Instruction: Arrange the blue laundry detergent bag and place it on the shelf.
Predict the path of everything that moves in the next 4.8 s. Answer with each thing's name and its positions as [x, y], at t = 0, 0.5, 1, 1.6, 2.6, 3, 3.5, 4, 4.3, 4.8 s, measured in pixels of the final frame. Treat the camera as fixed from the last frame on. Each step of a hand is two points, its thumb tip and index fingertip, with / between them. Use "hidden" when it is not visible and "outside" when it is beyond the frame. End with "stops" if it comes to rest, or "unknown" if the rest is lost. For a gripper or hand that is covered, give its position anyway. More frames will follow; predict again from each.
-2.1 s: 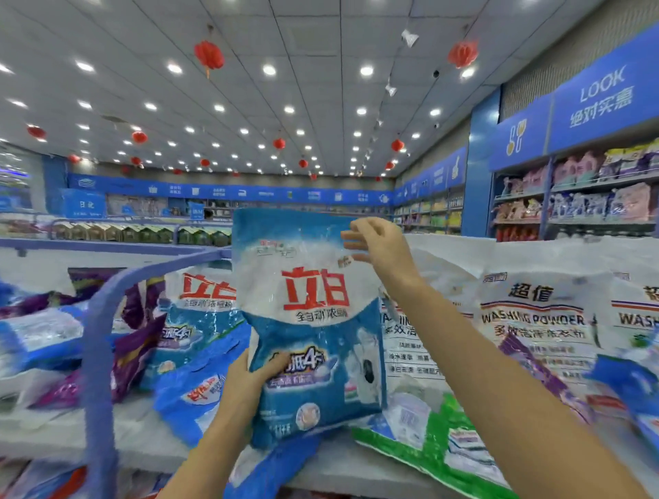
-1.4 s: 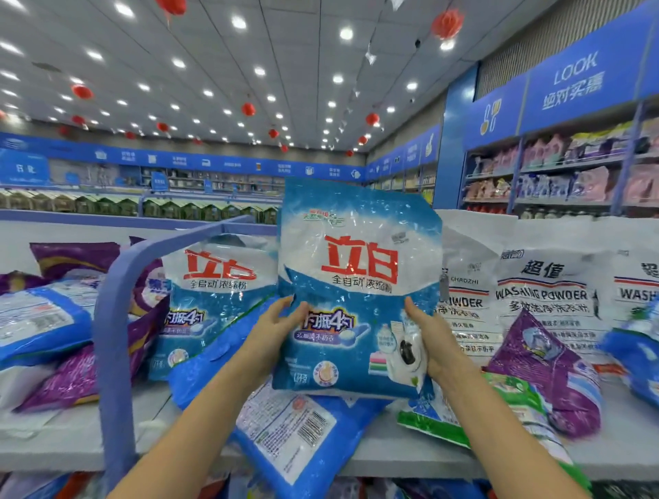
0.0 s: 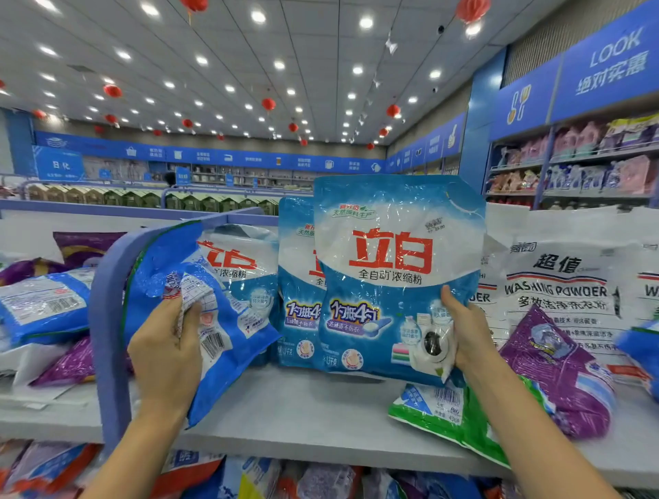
teal and white Liby detergent bag: [396, 278] [327, 303] stops
blue Diao detergent bag: [196, 314] [189, 323] [200, 330] [220, 341] stops
blue Diao detergent bag: [644, 350] [644, 350] [644, 350] [644, 350] outside outside outside [641, 291] [597, 294] [358, 380]
left hand: [192, 304]/[193, 320] [185, 345]/[176, 341] [197, 341]/[169, 326] [322, 371]/[307, 339] [571, 400]/[513, 370] [582, 397]/[542, 347] [653, 358]/[576, 288] [636, 355]/[624, 329] [616, 365]/[580, 342] outside/[338, 469]
right hand: [435, 288]/[429, 291] [380, 308]/[374, 318] [418, 308]/[424, 304] [585, 422]/[579, 421] [658, 316]/outside outside outside [654, 175]/outside [602, 176]/[582, 160] [429, 262]/[440, 291]

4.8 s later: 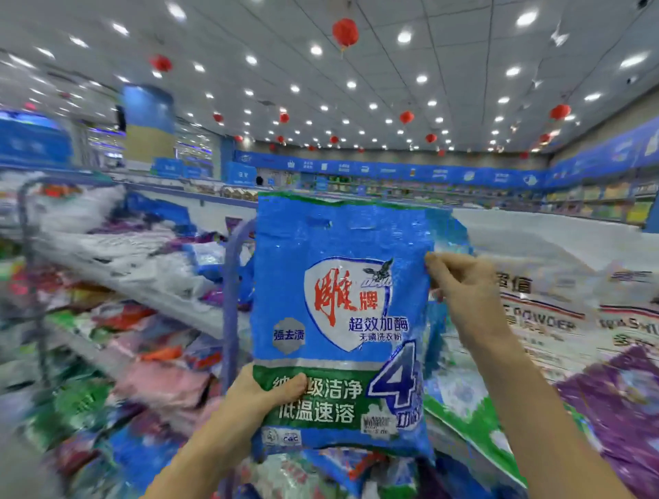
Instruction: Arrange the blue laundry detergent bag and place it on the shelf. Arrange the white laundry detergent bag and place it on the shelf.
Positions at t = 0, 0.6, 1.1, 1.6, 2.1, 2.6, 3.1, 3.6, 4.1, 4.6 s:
blue Diao detergent bag: [342, 324] outside [1, 238] [77, 216] [94, 190] [138, 173] [144, 190] [111, 194] stops
white washing powder bag: hidden hidden hidden [227, 317] [227, 317] [227, 317] [227, 317] [227, 317] [248, 306] [267, 265]
left hand: [322, 401]/[317, 376] outside outside [49, 223]/[72, 236] [102, 197]/[107, 209] [136, 223]/[152, 218] [125, 227]/[141, 234] [125, 224]/[135, 223] [118, 226]/[133, 223] [108, 216]/[122, 207]
right hand: [423, 254]/[417, 274] [104, 227]/[105, 246] [36, 240]/[48, 249] [99, 220]/[104, 226] [113, 201]/[125, 204] [158, 183]/[159, 186] [161, 201]/[169, 203] [129, 210]/[138, 211] [100, 221]/[99, 233] [143, 184]/[136, 193]

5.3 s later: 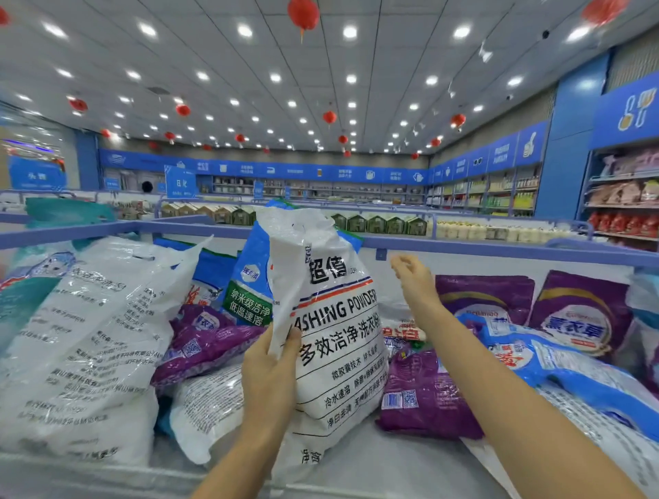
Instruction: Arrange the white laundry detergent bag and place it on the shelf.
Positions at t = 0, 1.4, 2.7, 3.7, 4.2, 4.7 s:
white washing powder bag: [324, 340] [377, 274] outside outside outside outside
left hand: [297, 327]/[306, 322] [244, 235]/[265, 262] outside outside outside outside
right hand: [392, 257]/[389, 260] [490, 339]/[466, 333] unknown

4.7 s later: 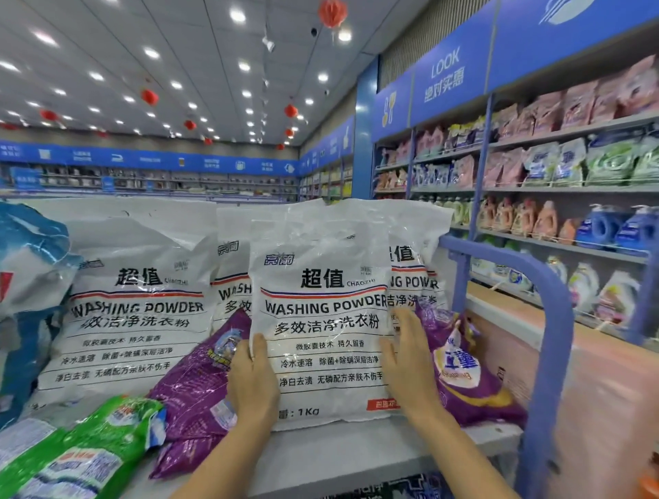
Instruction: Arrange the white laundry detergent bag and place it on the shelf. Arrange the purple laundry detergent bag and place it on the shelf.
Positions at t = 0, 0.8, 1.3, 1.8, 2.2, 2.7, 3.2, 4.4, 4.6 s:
white washing powder bag: [324, 324] [375, 310] [401, 292] [418, 304] [418, 304] [418, 304] hidden hidden hidden
purple lavender detergent bag: [465, 370] [490, 289] [409, 313] [357, 332] [328, 404] [192, 452] hidden hidden hidden
left hand: [253, 332]/[250, 334] [314, 333]/[326, 348] [353, 323]/[347, 322] [361, 384]/[332, 321] [309, 354]/[311, 315] [113, 435]/[133, 384] unknown
right hand: [385, 332]/[389, 308] [505, 288]/[521, 264] [414, 316]/[416, 300] [380, 307]/[387, 294] [337, 296]/[329, 286] [221, 276]/[220, 297] unknown

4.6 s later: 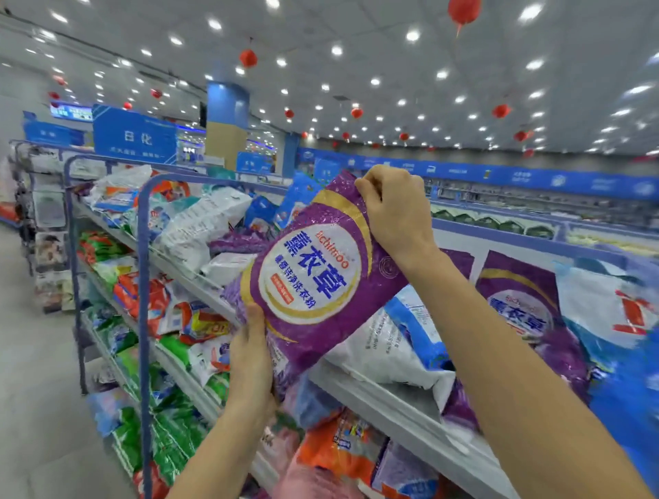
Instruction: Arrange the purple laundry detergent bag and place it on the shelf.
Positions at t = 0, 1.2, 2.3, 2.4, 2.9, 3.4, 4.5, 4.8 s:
purple lavender detergent bag: [314, 273] [468, 223] [520, 297] [506, 287] [520, 296] [534, 305] hidden hidden
purple lavender detergent bag: [561, 365] [561, 365] [496, 318] [489, 319] [480, 257] [478, 259] [479, 300] [482, 311]
blue Diao detergent bag: [417, 324] [417, 324] [417, 324] [417, 324] [417, 324] [420, 316] [346, 278] [346, 278]
left hand: [247, 296]/[274, 300] [457, 249]/[449, 240] [505, 307]/[485, 298] [498, 283]/[489, 279] [468, 266]/[470, 261] [467, 267]/[463, 265] [464, 312]/[465, 308] [470, 315]/[463, 315]
right hand: [360, 173]/[363, 191] [537, 289]/[558, 292] [551, 259]/[528, 255] [545, 253]/[524, 250] [500, 186]/[500, 193] [417, 323]/[452, 306] [468, 359]/[466, 349] [505, 346]/[518, 328]

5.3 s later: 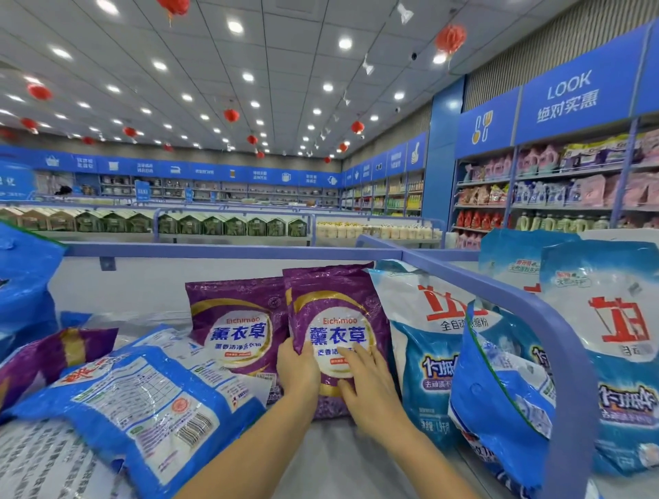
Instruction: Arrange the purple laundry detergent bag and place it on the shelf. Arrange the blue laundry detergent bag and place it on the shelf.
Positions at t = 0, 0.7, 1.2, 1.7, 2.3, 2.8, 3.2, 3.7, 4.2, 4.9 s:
purple lavender detergent bag: [338, 337] [333, 338] [324, 359] stops
blue Diao detergent bag: [144, 406] [144, 406] [144, 406] [140, 425] [127, 324] [229, 332] [262, 345] [294, 345] [2, 229] outside
left hand: [305, 337]/[306, 336] [312, 329]/[275, 312] [294, 312]/[281, 300] [116, 382]/[124, 376] [50, 341]/outside [133, 296]/[143, 319] [304, 249]/[298, 245] [199, 270]/[162, 218] outside outside
right hand: [341, 373]/[339, 339] [340, 358]/[348, 318] [302, 397]/[287, 368] [216, 476]/[183, 426] [214, 206]/[199, 207] [338, 284]/[332, 273] [328, 327]/[327, 307] [304, 263]/[310, 257] [50, 135]/[61, 127] [29, 283]/[28, 278]

